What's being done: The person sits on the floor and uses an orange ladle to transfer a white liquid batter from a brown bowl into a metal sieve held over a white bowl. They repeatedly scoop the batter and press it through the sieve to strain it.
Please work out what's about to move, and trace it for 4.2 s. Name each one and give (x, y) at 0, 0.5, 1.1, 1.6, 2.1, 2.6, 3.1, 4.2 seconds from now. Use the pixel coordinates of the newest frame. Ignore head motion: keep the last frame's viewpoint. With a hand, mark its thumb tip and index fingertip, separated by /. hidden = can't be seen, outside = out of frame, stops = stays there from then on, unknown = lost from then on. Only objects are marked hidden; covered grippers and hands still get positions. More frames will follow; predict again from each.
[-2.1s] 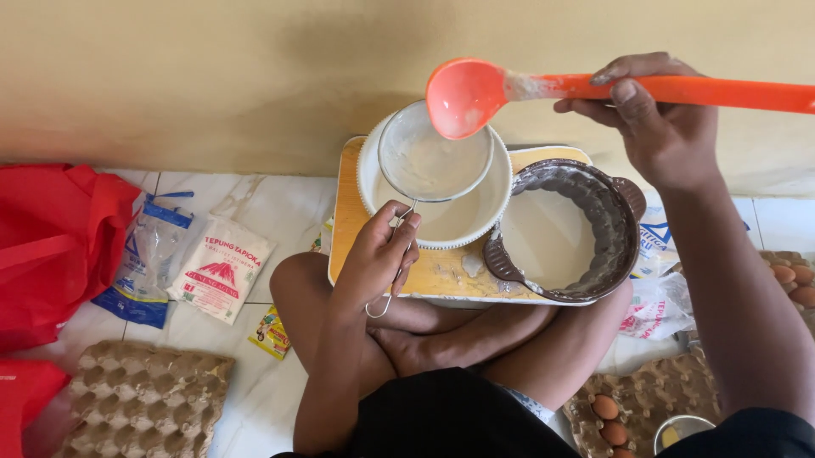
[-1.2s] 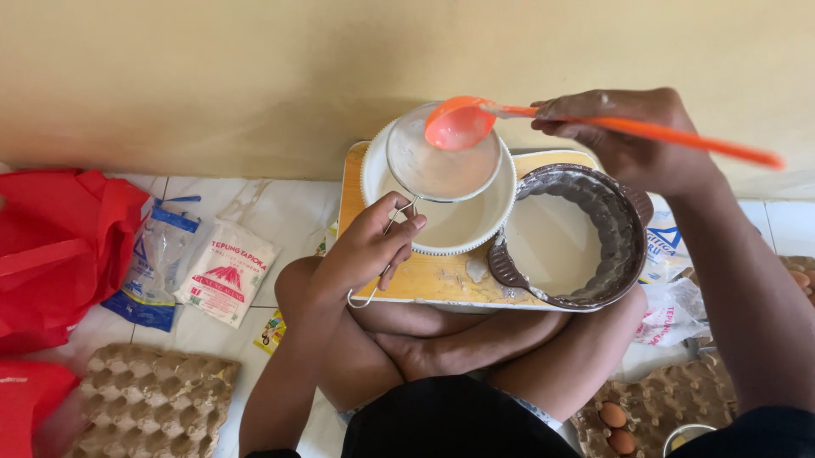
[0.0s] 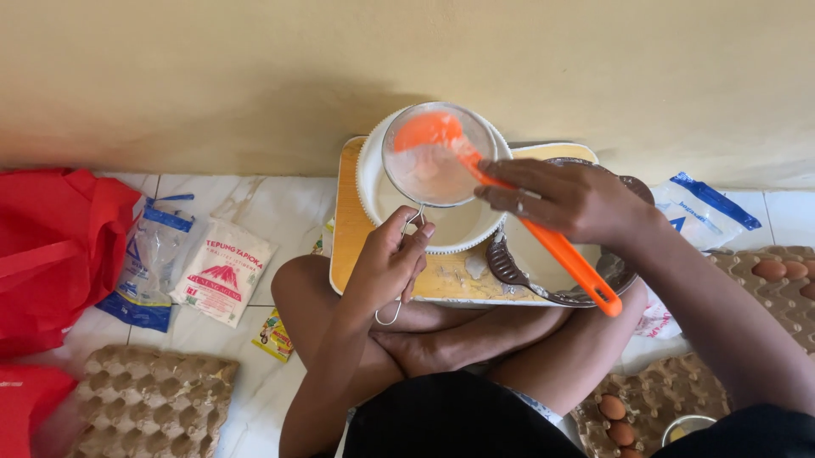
orange plastic ladle: (497, 184) (505, 206) (510, 184) (523, 235) (505, 198) (516, 229) (523, 215) (523, 202)
metal sieve with wire handle: (439, 158) (433, 158) (439, 160) (434, 164) (449, 178) (438, 166) (450, 174) (461, 172)
left hand: (426, 232)/(432, 235) (422, 235)/(427, 239) (428, 235)/(432, 240) (430, 233)/(423, 247) (437, 255)/(440, 262) (426, 241)/(430, 246) (439, 249)/(432, 257) (445, 241)/(440, 252)
right hand: (504, 204)/(487, 196) (506, 231)/(498, 215) (532, 236)/(502, 195) (540, 251)/(517, 250) (507, 217)/(504, 213) (510, 248)/(508, 243) (534, 230)/(507, 224) (530, 222)/(506, 207)

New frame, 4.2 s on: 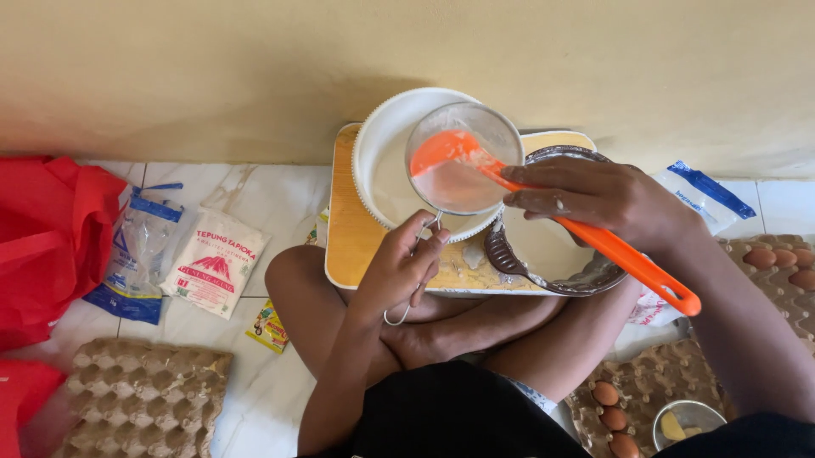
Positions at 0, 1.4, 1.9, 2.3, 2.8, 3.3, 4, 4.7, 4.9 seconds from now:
orange plastic ladle: (528, 193) (510, 177) (515, 180) (498, 206) (506, 179) (525, 183) (531, 170) (582, 145) (585, 125)
metal sieve with wire handle: (463, 162) (427, 161) (430, 158) (400, 133) (434, 160) (460, 166) (424, 127) (444, 121) (449, 128)
left hand: (447, 233)/(441, 244) (432, 239)/(421, 251) (422, 234)/(414, 248) (419, 222)/(413, 220) (435, 237)/(426, 251) (436, 236)/(431, 247) (419, 221)/(413, 218) (389, 223)/(406, 199) (408, 217)/(407, 209)
right hand: (535, 214)/(512, 199) (523, 201)/(487, 189) (526, 206)/(499, 189) (499, 231)/(486, 208) (524, 213)/(489, 192) (524, 202)/(504, 180) (539, 199)/(520, 172) (595, 128)/(574, 137) (615, 108)/(594, 116)

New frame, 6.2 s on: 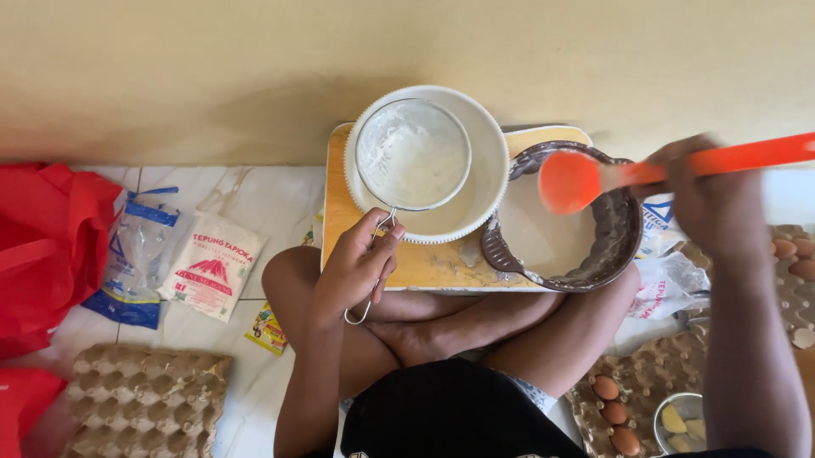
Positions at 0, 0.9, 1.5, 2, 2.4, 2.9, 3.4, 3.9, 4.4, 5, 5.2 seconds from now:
orange plastic ladle: (656, 170) (619, 197) (619, 196) (640, 180) (619, 207) (610, 202) (690, 166) (658, 194) (597, 116) (569, 120) (563, 133)
metal sieve with wire handle: (413, 155) (417, 153) (413, 156) (415, 156) (415, 155) (415, 154) (412, 156) (418, 161) (431, 165) (438, 168) (436, 173)
left hand: (401, 228)/(396, 241) (406, 225)/(400, 240) (402, 228)/(396, 242) (404, 228)/(398, 242) (404, 226)/(399, 241) (404, 226)/(398, 241) (402, 229)/(396, 243) (407, 234)/(399, 247) (418, 239)/(416, 250) (424, 238)/(421, 249) (424, 241)/(420, 252)
right hand: (680, 154)/(656, 165) (624, 186)/(610, 195) (627, 184)/(619, 190) (653, 170)/(635, 173) (623, 190)/(617, 206) (612, 187)/(607, 201) (740, 166)/(725, 172) (699, 168)/(685, 180) (650, 106)/(638, 106) (590, 132)/(586, 144) (584, 121)/(575, 132)

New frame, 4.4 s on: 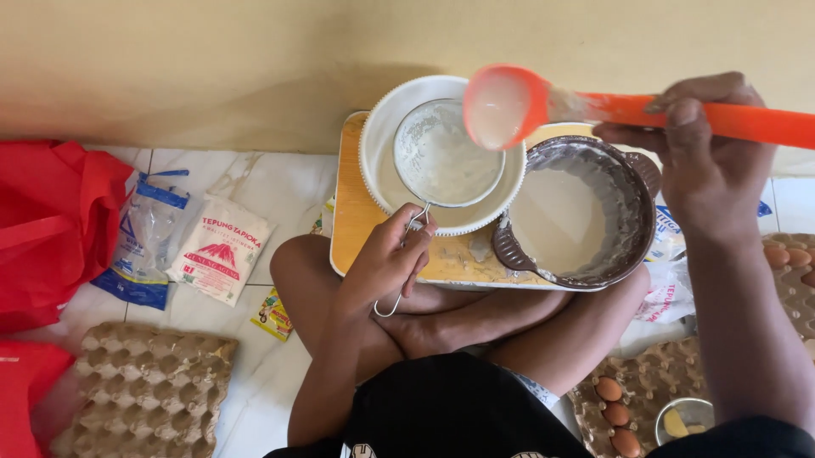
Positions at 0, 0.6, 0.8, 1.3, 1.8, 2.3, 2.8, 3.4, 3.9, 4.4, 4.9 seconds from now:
orange plastic ladle: (624, 111) (596, 114) (587, 127) (578, 99) (544, 82) (552, 80) (565, 83) (570, 68) (516, 128) (525, 131) (539, 124)
metal sieve with wire handle: (448, 155) (455, 159) (452, 164) (444, 150) (437, 134) (440, 142) (451, 149) (442, 148) (458, 148) stops
left hand: (431, 230)/(428, 240) (438, 229)/(433, 240) (437, 232)/(432, 244) (432, 223)/(434, 234) (427, 206)/(425, 223) (423, 219)/(436, 220) (431, 223)/(443, 223) (429, 218)/(430, 232) (431, 224)/(443, 221) stops
right hand: (682, 102)/(667, 103) (617, 127)/(612, 139) (610, 116)/(599, 127) (566, 88)/(563, 104) (545, 61)/(538, 81) (549, 61)/(536, 77) (549, 75)/(545, 87) (560, 47)/(560, 78) (513, 141)/(500, 150) (522, 147)/(512, 153) (533, 140)/(522, 146)

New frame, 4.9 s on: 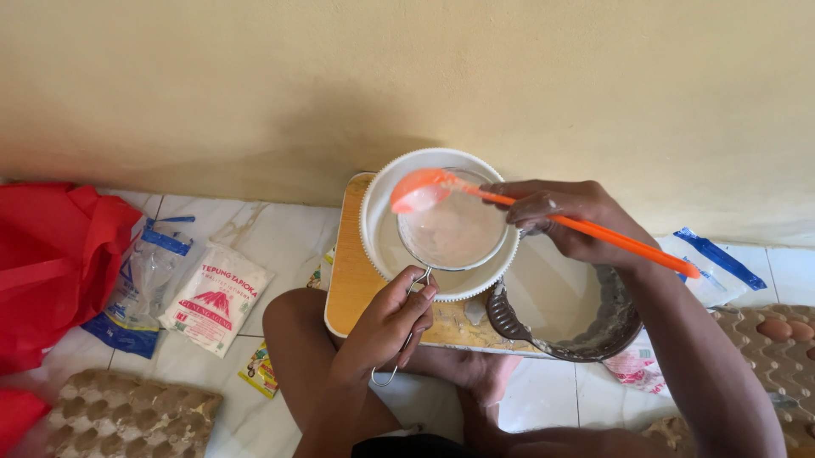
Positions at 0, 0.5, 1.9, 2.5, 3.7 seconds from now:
orange plastic ladle: (528, 207) (559, 231) (539, 178) (523, 198) (510, 225)
left hand: (424, 291)/(436, 288) (424, 284)/(424, 298) (438, 295)/(438, 298) (428, 286)/(430, 299) (416, 286)/(421, 296)
right hand: (523, 221)/(513, 226) (560, 230)/(538, 244) (539, 158)/(535, 183) (510, 206)/(501, 202) (516, 240)/(482, 223)

